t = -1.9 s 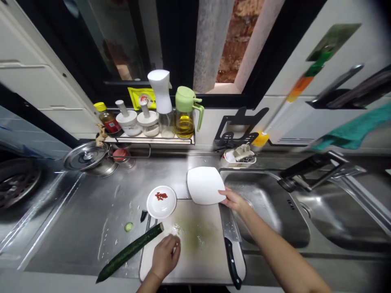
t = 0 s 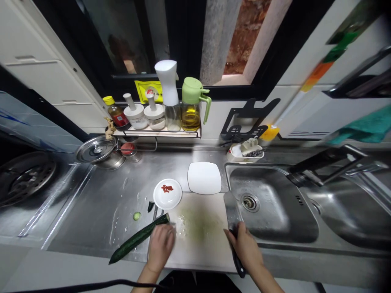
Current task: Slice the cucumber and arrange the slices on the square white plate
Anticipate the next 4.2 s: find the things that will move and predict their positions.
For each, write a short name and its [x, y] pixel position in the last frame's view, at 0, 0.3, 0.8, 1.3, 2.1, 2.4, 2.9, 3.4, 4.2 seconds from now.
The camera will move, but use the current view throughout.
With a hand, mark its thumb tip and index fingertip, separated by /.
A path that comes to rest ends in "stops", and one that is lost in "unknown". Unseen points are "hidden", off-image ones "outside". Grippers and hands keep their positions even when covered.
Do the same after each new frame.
long green cucumber: [139, 238] [138, 238] [172, 250] [170, 249] stops
black-handled kitchen knife: [233, 230] [232, 228] [230, 243] [214, 240] [209, 242] [210, 249] [209, 250] [208, 248] [207, 241]
left hand: [171, 231]/[173, 226] [163, 224]/[163, 216] [198, 236]/[202, 224] [197, 230]/[200, 222] stops
right hand: [228, 228]/[234, 226] [230, 234]/[232, 229] [236, 259]/[230, 243] [228, 267]/[217, 249] [228, 264]/[213, 241] [228, 274]/[214, 246] [229, 275]/[214, 249] [228, 275]/[212, 249] [225, 260]/[211, 242]

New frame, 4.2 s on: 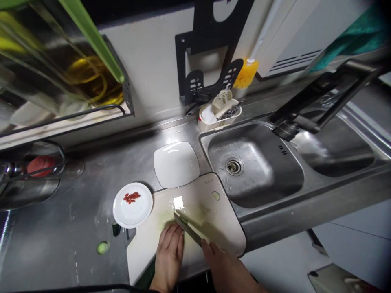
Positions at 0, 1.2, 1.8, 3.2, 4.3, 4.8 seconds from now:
black-handled kitchen knife: [197, 238] [201, 245] [202, 245] [194, 229] [201, 244] [198, 241]
right hand: [219, 261]/[200, 241] [231, 275]/[207, 249] [230, 275]/[207, 251] [213, 249]/[198, 237] [228, 272]/[206, 253] [223, 266]/[203, 248]

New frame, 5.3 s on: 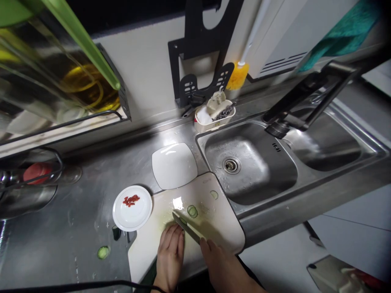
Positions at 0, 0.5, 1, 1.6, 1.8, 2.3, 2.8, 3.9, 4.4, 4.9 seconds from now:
black-handled kitchen knife: [195, 236] [192, 232] [201, 241] [201, 243] [201, 243] [198, 240] [194, 234] [197, 237] [199, 242] [198, 241]
right hand: [215, 254]/[199, 242] [210, 249]/[197, 239] [227, 267]/[206, 249] [228, 269]/[207, 251] [228, 267]/[207, 254] [221, 261]/[204, 252] [214, 253]/[200, 246] [223, 263]/[204, 247] [225, 267]/[207, 254] [223, 263]/[205, 255]

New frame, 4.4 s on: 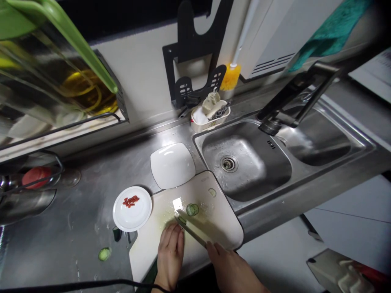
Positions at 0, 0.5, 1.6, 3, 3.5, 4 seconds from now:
right hand: [225, 261]/[207, 250] [222, 257]/[205, 251] [222, 258]/[207, 254] [216, 254]/[202, 248] [222, 258]/[205, 252] [220, 256]/[206, 253]

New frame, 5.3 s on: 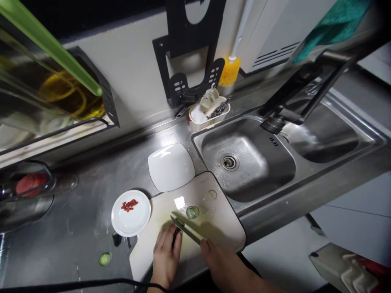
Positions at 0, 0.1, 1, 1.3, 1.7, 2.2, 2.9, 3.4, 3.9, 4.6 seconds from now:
black-handled kitchen knife: [194, 236] [194, 236] [192, 230] [192, 228] [198, 241] [198, 243] [195, 240] [191, 235] [190, 230] [200, 245]

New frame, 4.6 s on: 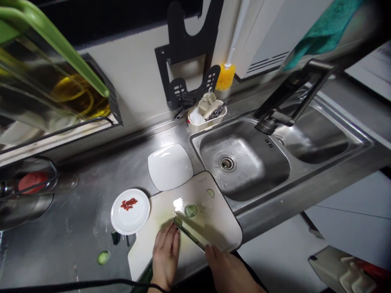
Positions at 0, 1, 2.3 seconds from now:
black-handled kitchen knife: [197, 242] [195, 240] [188, 230]
right hand: [222, 262]/[206, 256] [217, 259]/[205, 259] [204, 246]/[197, 244]

